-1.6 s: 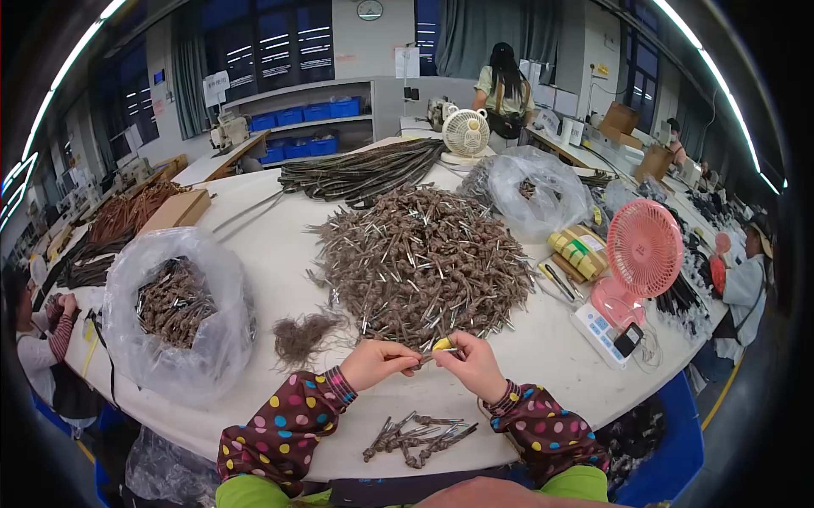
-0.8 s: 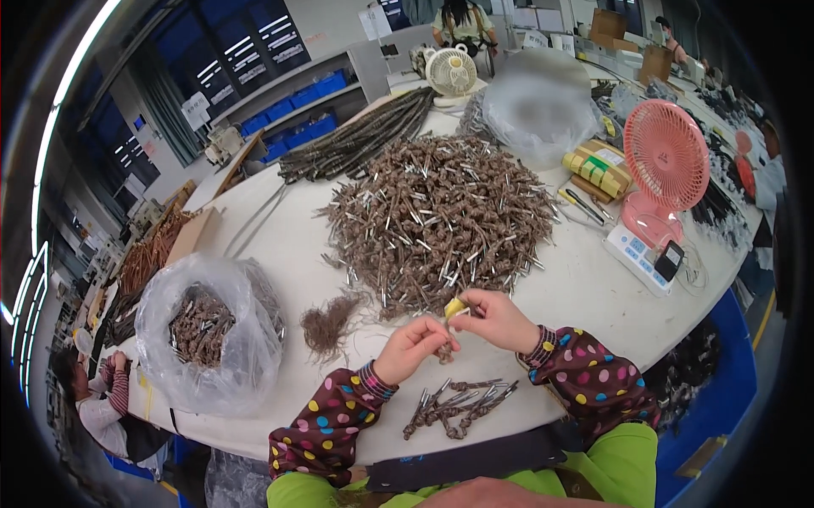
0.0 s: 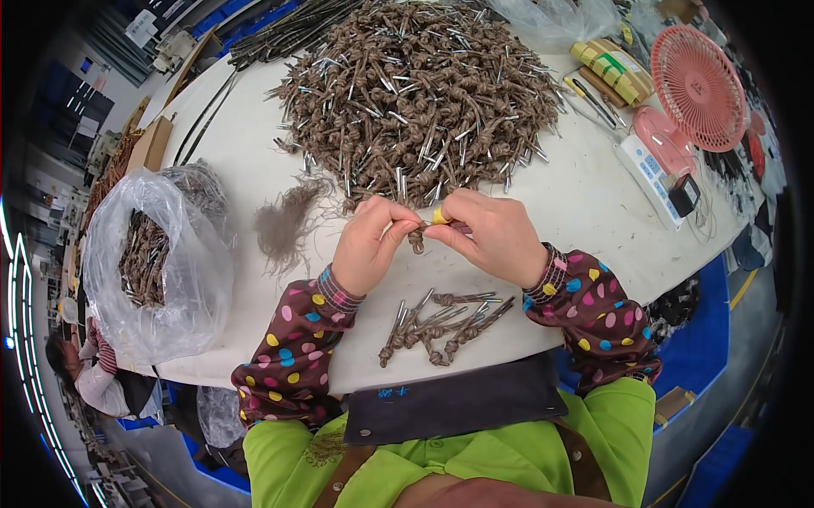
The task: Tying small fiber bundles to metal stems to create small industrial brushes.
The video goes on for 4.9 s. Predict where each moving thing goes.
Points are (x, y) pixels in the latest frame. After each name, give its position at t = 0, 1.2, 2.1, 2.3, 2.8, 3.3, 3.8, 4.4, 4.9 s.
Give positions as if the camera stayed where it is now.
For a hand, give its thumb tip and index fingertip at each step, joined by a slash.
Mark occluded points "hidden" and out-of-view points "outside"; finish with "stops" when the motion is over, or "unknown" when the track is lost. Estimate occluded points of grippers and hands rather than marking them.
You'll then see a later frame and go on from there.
small metal thread snips: (448, 225) (458, 191) (471, 187) (471, 184) (475, 180) (449, 224) (467, 196) (431, 281) (462, 208)
knotted brown cord with metal tips: (416, 231) (421, 231) (440, 234) (439, 234) (420, 221) (417, 216) (424, 231) (424, 310) (428, 325)
left hand: (410, 224)/(409, 222) (423, 234)/(421, 236) (418, 242)/(428, 232) (417, 239)/(422, 236) (410, 226)/(413, 225) (409, 222)/(410, 217) (411, 227)/(414, 228) (389, 213)/(386, 197) (379, 182)/(377, 162)
right hand: (433, 234)/(452, 225) (432, 207)/(440, 198) (445, 206)/(440, 197) (449, 206)/(444, 199) (453, 190)/(464, 168) (432, 234)/(453, 222) (438, 214)/(444, 183) (421, 308)/(419, 287) (436, 235)/(437, 218)

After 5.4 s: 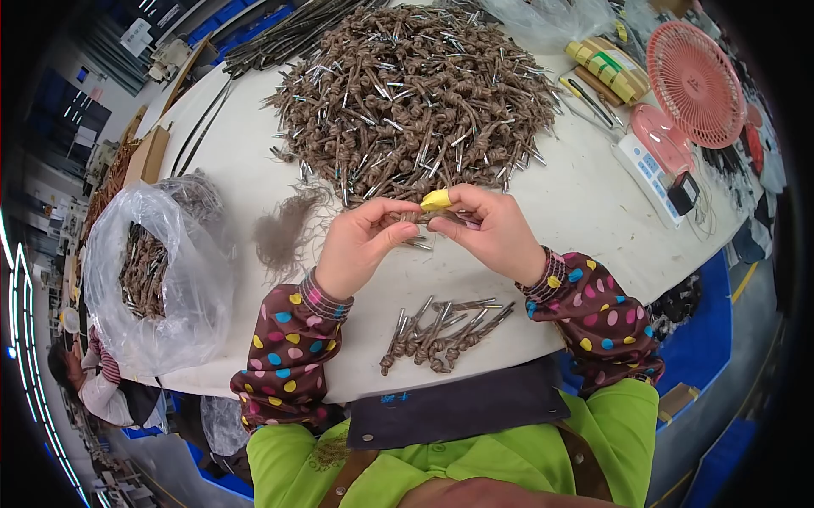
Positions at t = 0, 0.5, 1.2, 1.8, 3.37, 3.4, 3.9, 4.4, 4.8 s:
small metal thread snips: (455, 216) (464, 198) (463, 198) (434, 221) (462, 205) (458, 209) (443, 231) (446, 234) (446, 226)
knotted brown cord with metal tips: (420, 217) (435, 211) (420, 208) (421, 222) (424, 229) (423, 229) (433, 253) (412, 227) (410, 227)
left hand: (411, 228)/(413, 206) (396, 217)/(401, 197) (396, 214)/(397, 207) (408, 222)/(407, 219) (394, 212)/(389, 207) (396, 213)/(390, 208) (416, 233)/(412, 228) (379, 205)/(373, 201) (406, 230)/(410, 200)
right hand: (438, 223)/(434, 198) (443, 208)/(438, 206) (442, 206)/(458, 186) (438, 229)/(454, 222) (442, 210)/(453, 197) (441, 212)/(455, 196) (435, 243)/(455, 227) (430, 250)/(435, 210) (456, 228)/(450, 213)

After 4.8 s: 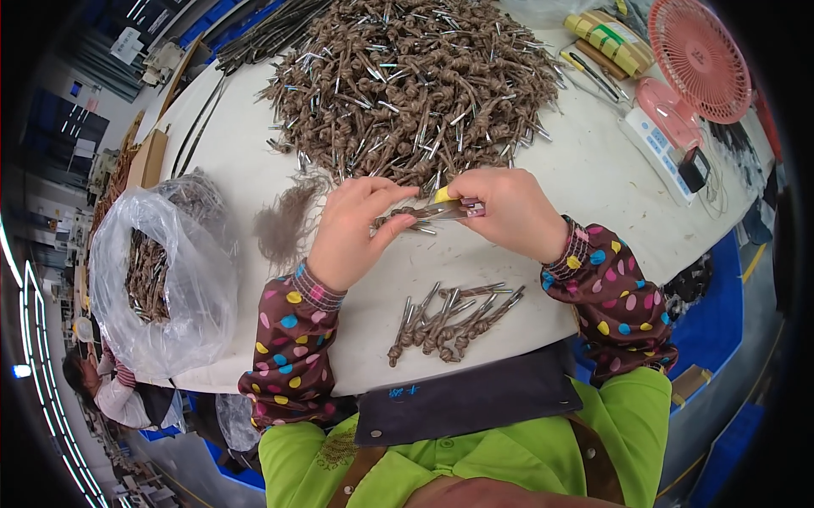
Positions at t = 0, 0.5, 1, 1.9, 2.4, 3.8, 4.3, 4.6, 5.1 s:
small metal thread snips: (448, 210) (449, 208) (462, 191) (452, 212) (453, 214) (505, 144) (516, 158) (476, 168) (475, 186)
knotted brown cord with metal tips: (410, 212) (419, 215) (426, 226) (414, 217) (415, 220) (465, 183) (469, 192) (443, 207) (441, 209)
left hand: (406, 216)/(408, 184) (411, 220)/(415, 207) (412, 224)/(411, 221) (408, 206)/(408, 205) (408, 204)/(410, 210) (454, 195)/(467, 196) (439, 178)/(452, 185) (377, 174)/(383, 166) (427, 226)/(433, 208)
right hand: (459, 211)/(451, 196) (454, 211)/(448, 196) (448, 207)/(452, 191) (429, 223)/(456, 207) (427, 223)/(447, 210) (481, 167)/(478, 152) (488, 173)/(488, 152) (456, 188)/(450, 159) (453, 204)/(443, 176)

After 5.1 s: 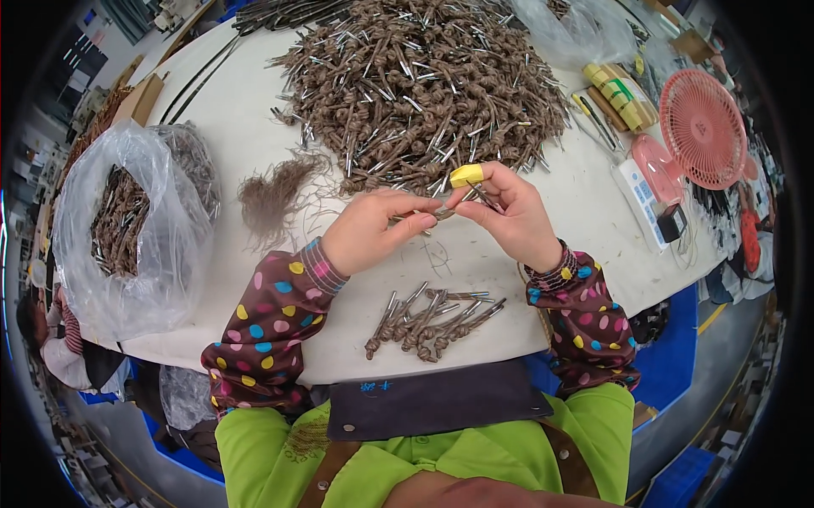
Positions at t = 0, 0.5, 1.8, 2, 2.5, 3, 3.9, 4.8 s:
small metal thread snips: (483, 196) (481, 196) (474, 189) (465, 201) (476, 197) (454, 196) (445, 203) (449, 205)
knotted brown cord with metal tips: (445, 211) (444, 230) (429, 216) (420, 210) (427, 191) (430, 196) stops
left hand: (428, 224)/(435, 208) (428, 226)/(432, 228) (411, 199)/(415, 208) (399, 185)/(401, 195) (403, 208)/(414, 174) (417, 209)/(424, 188) stops
right hand: (460, 208)/(455, 180) (458, 213)/(445, 176) (448, 203)/(466, 171) (440, 214)/(449, 200) (449, 202)/(462, 185) (443, 208)/(464, 186) (442, 216)/(462, 202) (441, 214)/(455, 199)

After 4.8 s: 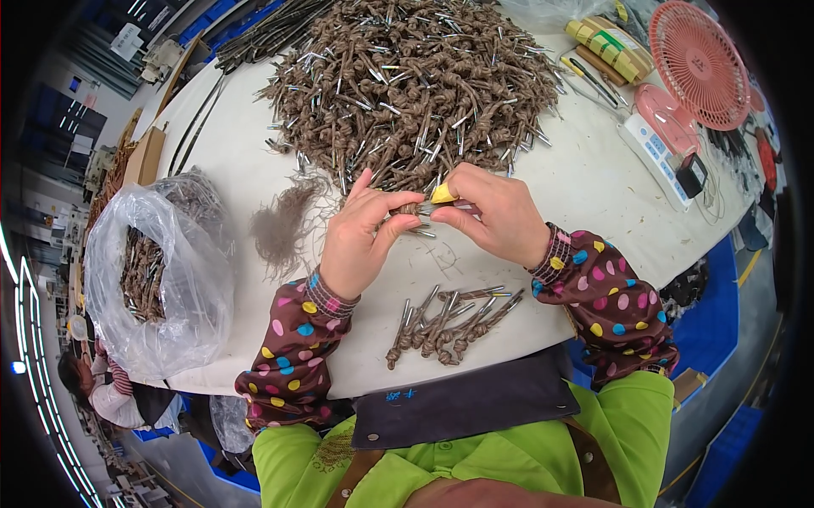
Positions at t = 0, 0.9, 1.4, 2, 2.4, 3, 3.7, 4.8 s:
small metal thread snips: (444, 207) (446, 202) (453, 206) (447, 236) (466, 193) (449, 207) (428, 218) (447, 214)
knotted brown cord with metal tips: (411, 208) (412, 209) (418, 208) (452, 341) hidden hidden hidden hidden
knotted brown cord with metal tips: (415, 231) (415, 231) (415, 231) (395, 216) (424, 201) (416, 208) (421, 221) (420, 216)
left hand: (416, 218)/(417, 195) (415, 218)/(418, 198) (415, 221)/(417, 194) (383, 231)/(382, 212) (397, 220)/(402, 194) (389, 213)/(388, 206) (408, 223)/(407, 217) (393, 210)/(397, 207)
right hand: (436, 218)/(449, 200) (437, 211)/(448, 200) (438, 214)/(439, 175) (430, 265)/(422, 233) (442, 205)/(438, 188) (437, 206)/(447, 181) (434, 227)/(456, 218) (430, 229)/(438, 229)

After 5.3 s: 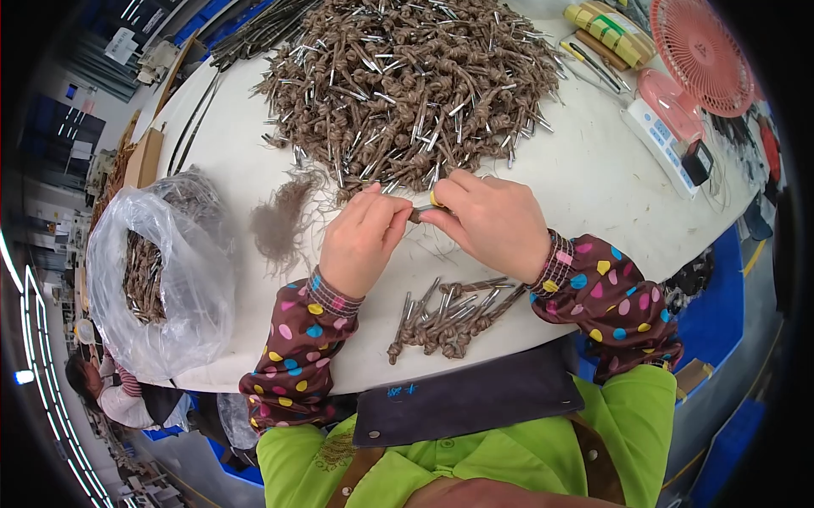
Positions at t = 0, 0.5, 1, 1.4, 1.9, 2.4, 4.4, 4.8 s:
small metal thread snips: (429, 210) (443, 200) (458, 191) (444, 209) (446, 207) (462, 173) (447, 186) (462, 179)
knotted brown cord with metal tips: (417, 216) (420, 223) (413, 204) (411, 215) (422, 222) (428, 222) (422, 230) (434, 220)
left hand: (399, 208)/(400, 205) (412, 217)/(411, 214) (387, 204)/(387, 180) (398, 223)/(409, 194) (410, 229)/(417, 214) (409, 228)/(412, 224) (410, 224)/(411, 222) (396, 208)/(399, 177)
right hand: (431, 218)/(454, 206) (431, 228)/(448, 210) (441, 205)/(453, 186) (445, 214)/(446, 192) (432, 215)/(444, 196) (435, 192)/(436, 168) (424, 207)/(428, 189) (437, 198)/(433, 183)

